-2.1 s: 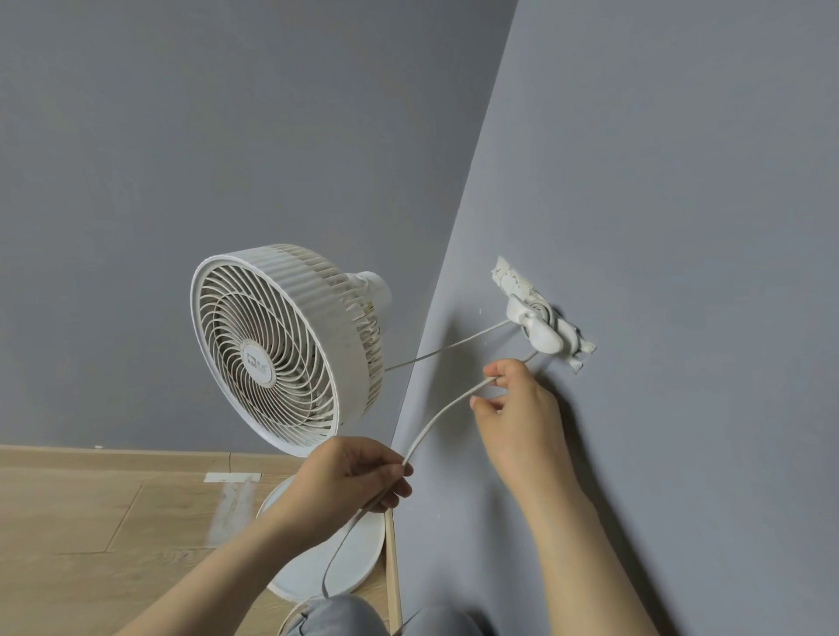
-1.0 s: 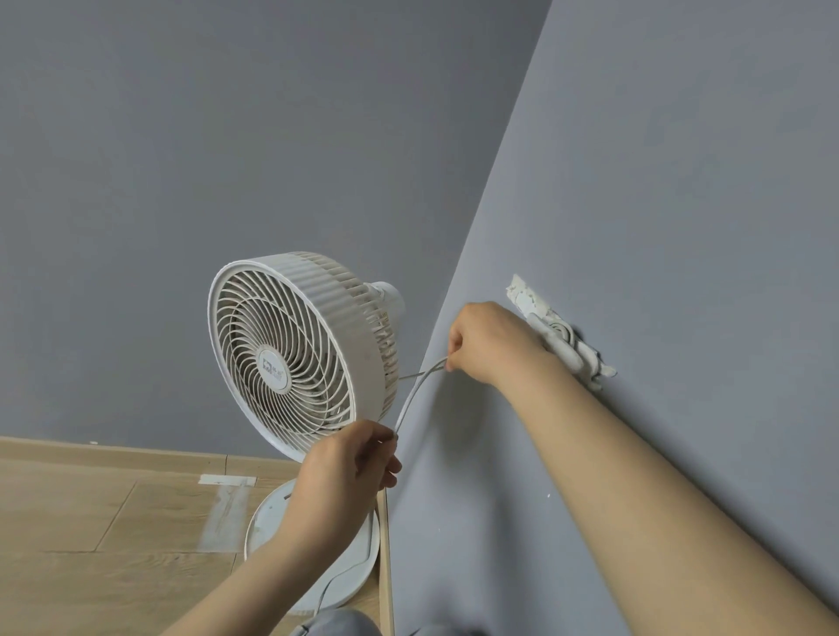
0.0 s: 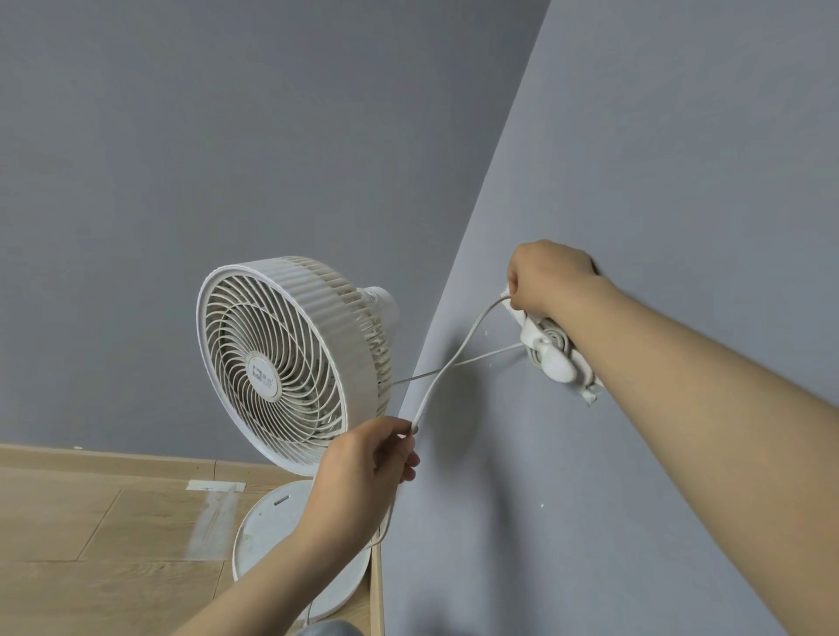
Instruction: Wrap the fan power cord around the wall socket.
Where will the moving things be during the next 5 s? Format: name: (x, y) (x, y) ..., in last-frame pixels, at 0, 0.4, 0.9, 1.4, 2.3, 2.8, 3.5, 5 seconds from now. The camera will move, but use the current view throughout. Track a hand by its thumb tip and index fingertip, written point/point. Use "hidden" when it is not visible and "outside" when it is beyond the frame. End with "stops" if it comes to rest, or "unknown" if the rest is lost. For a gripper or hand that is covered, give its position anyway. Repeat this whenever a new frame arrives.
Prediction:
white fan power cord with plug: (465, 342) (471, 338) (478, 337) (497, 394) (470, 439) (460, 425) (428, 426) (441, 351)
left hand: (400, 442)/(420, 437) (403, 432)/(421, 427) (391, 437)/(417, 435) (418, 450)/(441, 449) (402, 484)/(412, 493) (408, 496)/(416, 500) (377, 462)/(389, 466) (395, 448)/(413, 432)
right hand: (526, 293)/(512, 289) (561, 277)/(543, 272) (580, 313)/(573, 318) (574, 395)/(576, 390) (505, 435)/(515, 404) (484, 406)/(486, 380) (470, 410)/(443, 404) (499, 329)/(492, 328)

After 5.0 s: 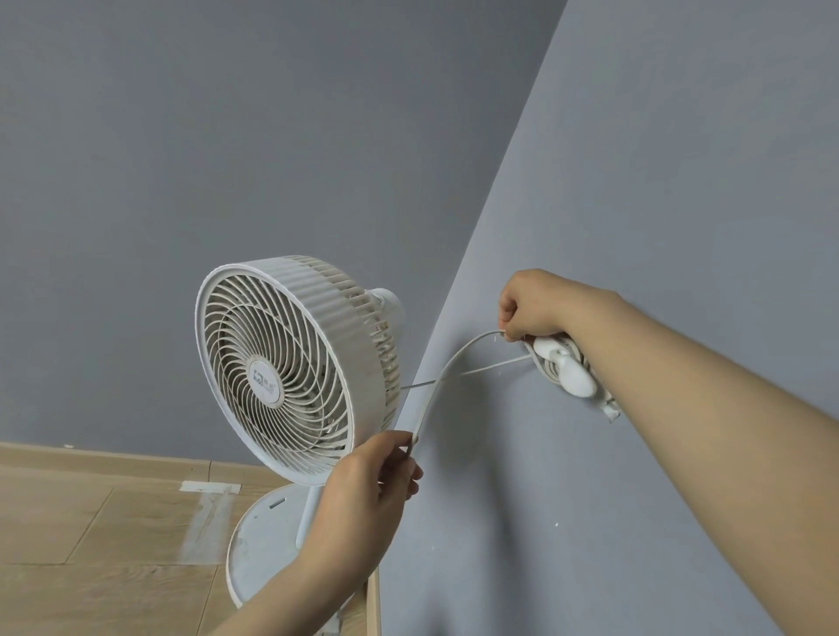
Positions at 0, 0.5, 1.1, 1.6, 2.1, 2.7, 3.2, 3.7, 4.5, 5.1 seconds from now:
white fan power cord with plug: (452, 359) (463, 353) (491, 341) (524, 414) (513, 472) (498, 456) (481, 445) (448, 433) (425, 411) (451, 367)
left hand: (403, 461)/(422, 445) (407, 457)/(426, 438) (411, 455)/(438, 444) (423, 469)/(453, 465) (418, 490)/(449, 489) (440, 514)/(454, 523) (411, 502)/(414, 509) (389, 470)/(395, 480) (399, 461)/(408, 471) (413, 466)/(419, 480)
right hand: (511, 336)/(504, 335) (534, 304)/(525, 311) (590, 303)/(573, 308) (595, 388)/(595, 388) (569, 459)/(566, 421) (520, 440)/(532, 393) (512, 427)/(512, 396) (495, 418)/(468, 416) (460, 395)/(455, 392) (502, 331)/(497, 335)

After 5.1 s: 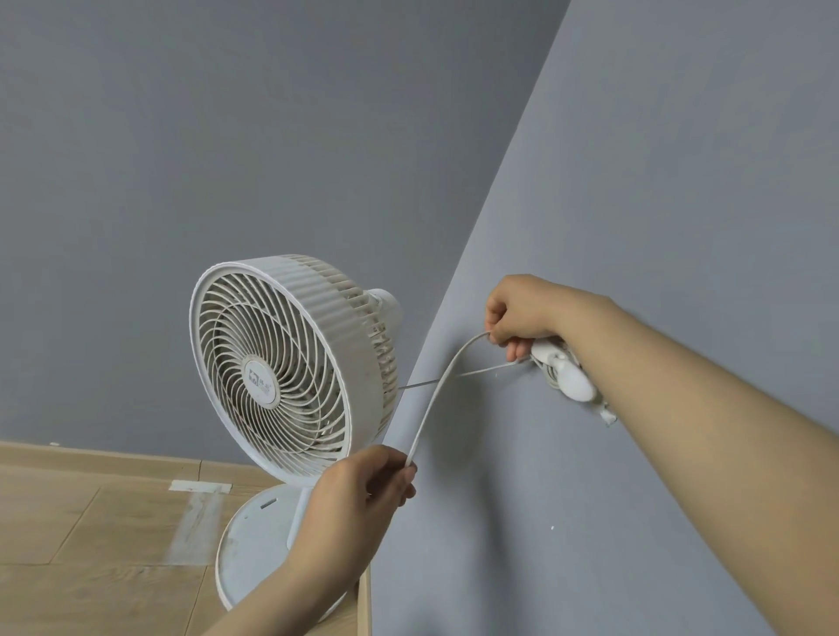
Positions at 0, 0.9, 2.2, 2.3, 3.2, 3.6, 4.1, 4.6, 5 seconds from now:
white fan power cord with plug: (448, 368) (497, 326) (506, 463) (504, 463) (475, 432) (445, 447) (425, 437) (430, 391) (453, 366)
left hand: (409, 468)/(416, 482) (425, 459)/(441, 465) (418, 480)/(428, 493) (419, 486)/(425, 498) (427, 516)/(427, 526) (402, 488)/(400, 502) (387, 473)/(386, 488) (387, 473)/(394, 472) (418, 452)/(426, 453)
right hand: (500, 333)/(494, 338) (584, 286)/(572, 298) (561, 469)/(568, 441) (543, 474)/(555, 436) (498, 427)/(498, 402) (479, 417)/(455, 392) (465, 419)/(452, 422) (482, 363)/(476, 370) (500, 338)/(497, 344)

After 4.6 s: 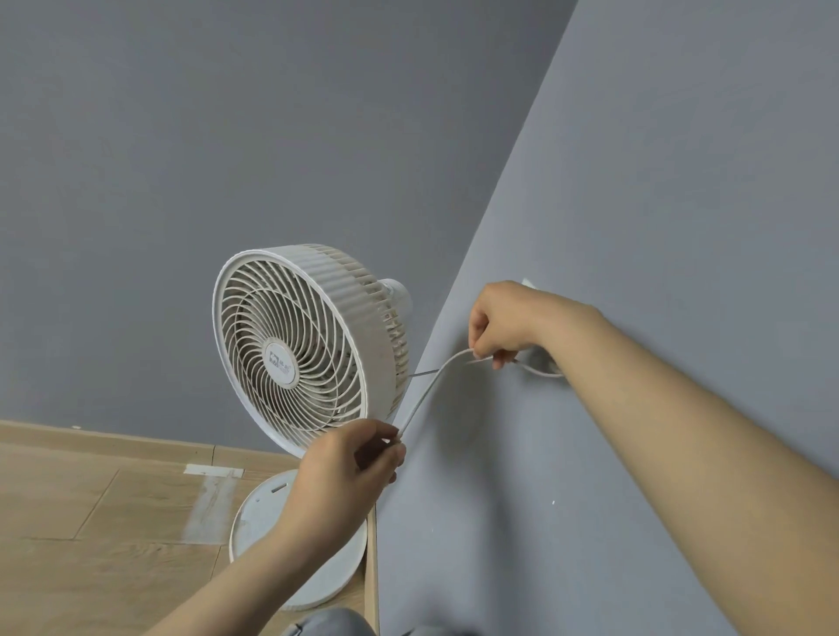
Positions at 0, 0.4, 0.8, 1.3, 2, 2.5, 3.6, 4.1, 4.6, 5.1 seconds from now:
white fan power cord with plug: (439, 372) (461, 350) (484, 327) (510, 313) (561, 378) (561, 414) (535, 371) (527, 371) (534, 356) (549, 363)
left hand: (399, 448)/(405, 446) (427, 428)/(435, 429) (454, 385)/(458, 392) (467, 363)/(481, 365) (500, 390)/(509, 392) (511, 419)/(501, 412) (496, 341)/(487, 325) (487, 343)/(482, 332) (521, 325)/(518, 313) (565, 301)/(545, 281)
right hand: (489, 348)/(482, 354) (506, 325)/(503, 331) (530, 309)/(527, 312) (561, 280)/(557, 282) (605, 364)/(587, 356) (595, 407)/(579, 383) (567, 329)/(561, 314) (552, 319)/(545, 316) (553, 322)/(543, 311) (559, 326)/(550, 308)

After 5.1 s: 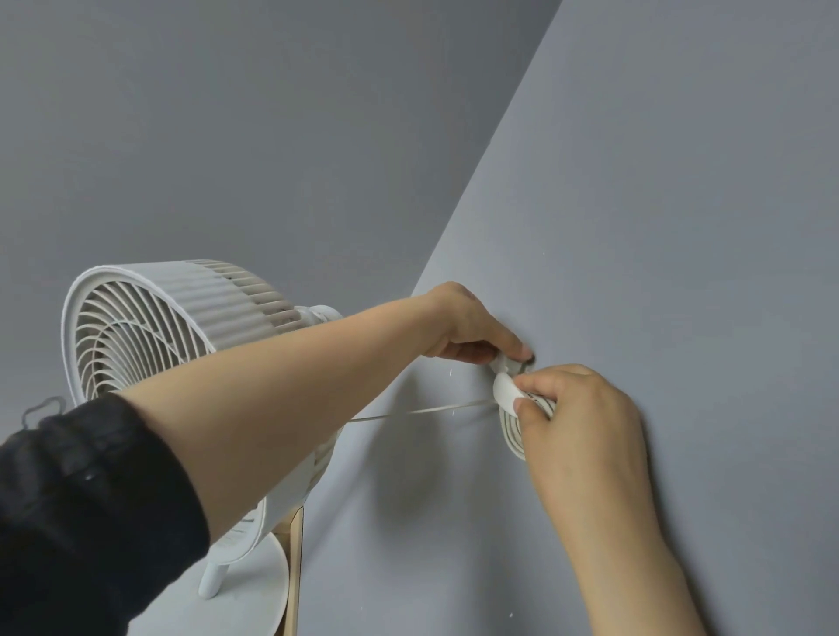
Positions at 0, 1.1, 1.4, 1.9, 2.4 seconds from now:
white fan power cord with plug: (511, 433) (518, 416) (516, 412) (533, 400) (528, 396)
left hand: (532, 356)/(509, 327) (522, 358)/(510, 355) (519, 364)/(522, 368) (545, 346)/(529, 348) (527, 354)/(510, 359)
right hand: (527, 391)/(516, 365) (557, 440)/(545, 413) (558, 441)/(546, 412) (559, 442)/(551, 405) (560, 440)/(552, 405)

